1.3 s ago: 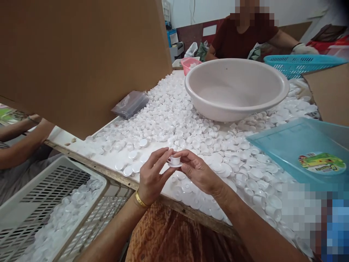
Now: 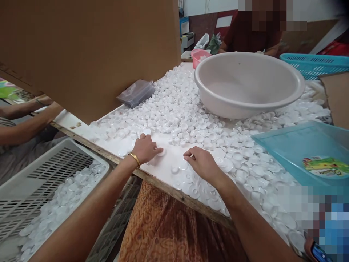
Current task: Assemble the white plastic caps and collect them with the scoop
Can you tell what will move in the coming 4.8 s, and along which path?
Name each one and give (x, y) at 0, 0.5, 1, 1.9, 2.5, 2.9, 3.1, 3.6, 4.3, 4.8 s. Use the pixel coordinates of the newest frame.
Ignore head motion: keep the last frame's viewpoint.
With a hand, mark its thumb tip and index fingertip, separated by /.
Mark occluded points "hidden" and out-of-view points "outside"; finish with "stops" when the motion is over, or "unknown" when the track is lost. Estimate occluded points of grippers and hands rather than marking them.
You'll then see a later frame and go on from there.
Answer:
white plastic cap: hidden (184, 164) (174, 160) (173, 161) (173, 162) (161, 163) (155, 163) stops
left hand: (162, 148)/(156, 151) (175, 167)/(177, 163) (174, 157)/(174, 160) (174, 158)/(173, 160) (171, 161)/(171, 159) (170, 158)/(171, 156) (186, 164)/(186, 160) (171, 138)/(171, 137) (177, 141)/(173, 138) (176, 140)/(172, 139)
right hand: (187, 157)/(185, 157) (185, 167)/(184, 161) (176, 158)/(178, 156) (174, 159)/(172, 159) (176, 162)/(172, 159) (196, 147)/(191, 145) (194, 152)/(190, 151) (179, 159)/(176, 153) (173, 156)/(172, 144) (173, 155)/(171, 144)

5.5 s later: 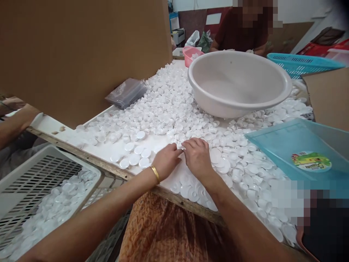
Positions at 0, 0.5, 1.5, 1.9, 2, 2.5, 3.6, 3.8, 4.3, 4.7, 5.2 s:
left hand: (177, 156)/(179, 153) (169, 151)/(170, 152) (172, 153)/(174, 153) (174, 154)/(176, 156) (174, 154)/(176, 155) (175, 154)/(175, 153) (168, 151)/(170, 147) (176, 149)/(176, 149) (184, 145)/(185, 147) (179, 145)/(177, 144) (173, 154)/(175, 152)
right hand: (186, 149)/(181, 145) (177, 154)/(176, 146) (181, 153)/(181, 157) (183, 153)/(182, 157) (182, 153)/(182, 158) (182, 157)/(178, 153) (188, 152)/(188, 150) (186, 154)/(188, 151) (191, 145)/(191, 150) (181, 153)/(178, 145) (178, 157)/(178, 158)

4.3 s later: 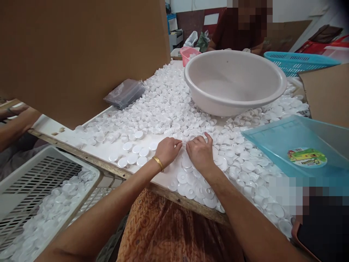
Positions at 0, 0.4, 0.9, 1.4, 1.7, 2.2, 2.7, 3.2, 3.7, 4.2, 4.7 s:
left hand: (181, 144)/(182, 146) (176, 144)/(174, 143) (170, 153)/(173, 151) (172, 153)/(172, 152) (171, 152)/(172, 151) (168, 155)/(170, 150) (182, 167)/(182, 162) (172, 156)/(173, 155) (168, 154)/(169, 154) (161, 144)/(161, 142) (167, 146)/(166, 145)
right hand: (188, 144)/(188, 148) (177, 151)/(175, 143) (175, 156)/(175, 156) (175, 161)/(173, 157) (176, 161)/(172, 154) (195, 147)/(193, 145) (190, 155)/(189, 151) (186, 146)/(183, 144) (175, 150)/(176, 153) (173, 154)/(173, 147) (176, 150)/(176, 148)

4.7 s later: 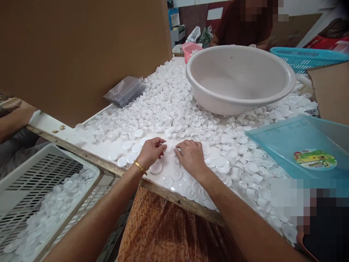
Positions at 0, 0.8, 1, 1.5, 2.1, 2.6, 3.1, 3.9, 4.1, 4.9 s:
left hand: (167, 146)/(166, 145) (175, 144)/(173, 145) (176, 144)/(173, 145) (175, 145)/(173, 148) (175, 148)/(173, 150) (172, 153)/(176, 150) (172, 157)/(177, 150) (173, 162)/(172, 165) (171, 154)/(172, 157) (173, 157)/(172, 156)
right hand: (176, 150)/(176, 148) (177, 150)/(175, 140) (177, 151)/(175, 139) (179, 153)/(175, 137) (180, 153)/(175, 143) (181, 157)/(174, 150) (182, 158)/(174, 150) (176, 161)/(175, 156) (175, 159)/(175, 157) (175, 164)/(173, 163)

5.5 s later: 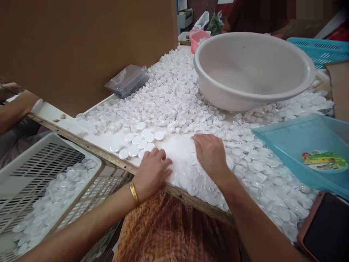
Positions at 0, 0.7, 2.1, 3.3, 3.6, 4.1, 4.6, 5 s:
left hand: (167, 164)/(168, 161) (171, 151)/(173, 151) (169, 144)/(169, 147) (171, 152)/(176, 149) (170, 156)/(175, 152) (172, 157)/(177, 152) (165, 158)/(168, 153) (180, 136)/(186, 130)
right hand: (198, 141)/(193, 138) (190, 142)/(188, 135) (174, 153)/(175, 147) (177, 150)/(172, 146) (178, 151)/(173, 147) (178, 153)/(173, 147) (187, 149)/(180, 139) (196, 147)/(196, 146)

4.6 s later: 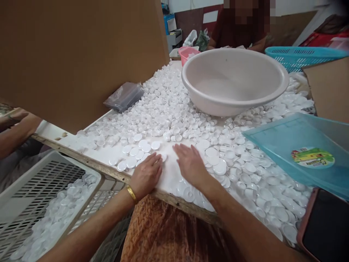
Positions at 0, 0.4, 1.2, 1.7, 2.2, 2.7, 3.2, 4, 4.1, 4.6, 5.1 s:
white plastic cap: hidden hidden hidden (173, 153) (173, 155) (174, 153) (176, 156) (179, 153) stops
left hand: (161, 166)/(164, 161) (175, 144)/(180, 138) (172, 152)/(172, 159) (168, 153)/(173, 152) (170, 161)/(175, 157) (171, 161)/(175, 155) (173, 160)/(173, 161) (177, 161)/(178, 162) (177, 161)/(178, 161) (177, 160)/(181, 157) (178, 160)/(180, 158)
right hand: (182, 156)/(175, 147) (190, 154)/(190, 152) (186, 150)/(185, 151) (177, 155)/(176, 157) (177, 160)/(173, 154) (179, 161)/(173, 154) (180, 159)/(174, 148) (182, 157)/(176, 143) (183, 158)/(177, 153) (184, 158)/(178, 157) (181, 157)/(177, 153)

